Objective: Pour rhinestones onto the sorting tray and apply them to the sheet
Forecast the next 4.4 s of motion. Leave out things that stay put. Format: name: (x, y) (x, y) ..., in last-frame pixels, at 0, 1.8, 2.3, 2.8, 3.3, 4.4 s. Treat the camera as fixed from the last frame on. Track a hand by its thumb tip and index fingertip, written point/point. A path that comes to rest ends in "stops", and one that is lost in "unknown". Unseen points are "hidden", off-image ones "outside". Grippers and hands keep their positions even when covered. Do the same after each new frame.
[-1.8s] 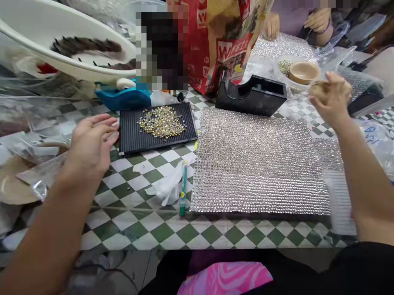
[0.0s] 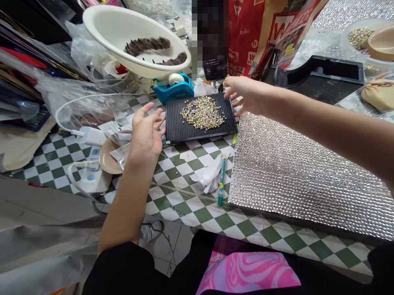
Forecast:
black ridged sorting tray: (201, 117) (297, 125) (305, 166) (297, 209) (292, 222) (286, 199)
left hand: (164, 113)/(155, 103) (246, 120)/(250, 91) (269, 169)/(268, 142) (262, 213)/(258, 188) (253, 225)/(252, 203) (250, 207)/(241, 184)

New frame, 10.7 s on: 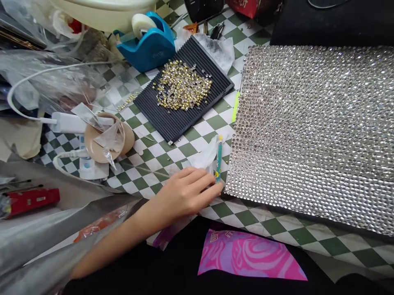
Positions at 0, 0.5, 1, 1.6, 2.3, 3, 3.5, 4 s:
teal rhinestone picker pen: (219, 160) (215, 154) (225, 147) outside (310, 55) (297, 75) (297, 73) (299, 78)
left hand: (218, 187)/(220, 187) (212, 183)/(214, 185) (215, 189)/(227, 192) (231, 167)/(246, 165) (217, 145)/(227, 138) (217, 146)/(226, 142) (217, 148)/(230, 141) (217, 148)/(231, 142)

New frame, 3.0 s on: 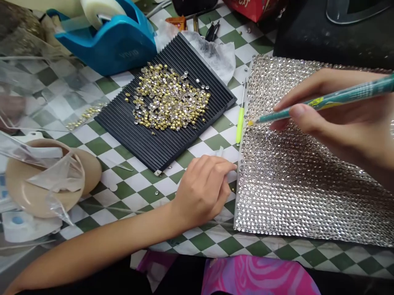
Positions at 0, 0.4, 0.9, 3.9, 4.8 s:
teal rhinestone picker pen: (323, 102) (326, 100) (327, 105) (313, 108) (315, 109)
right hand: (283, 107)/(281, 112) (289, 104)/(284, 111) (285, 108)/(282, 116) (281, 108)/(277, 120) (280, 111)/(275, 123)

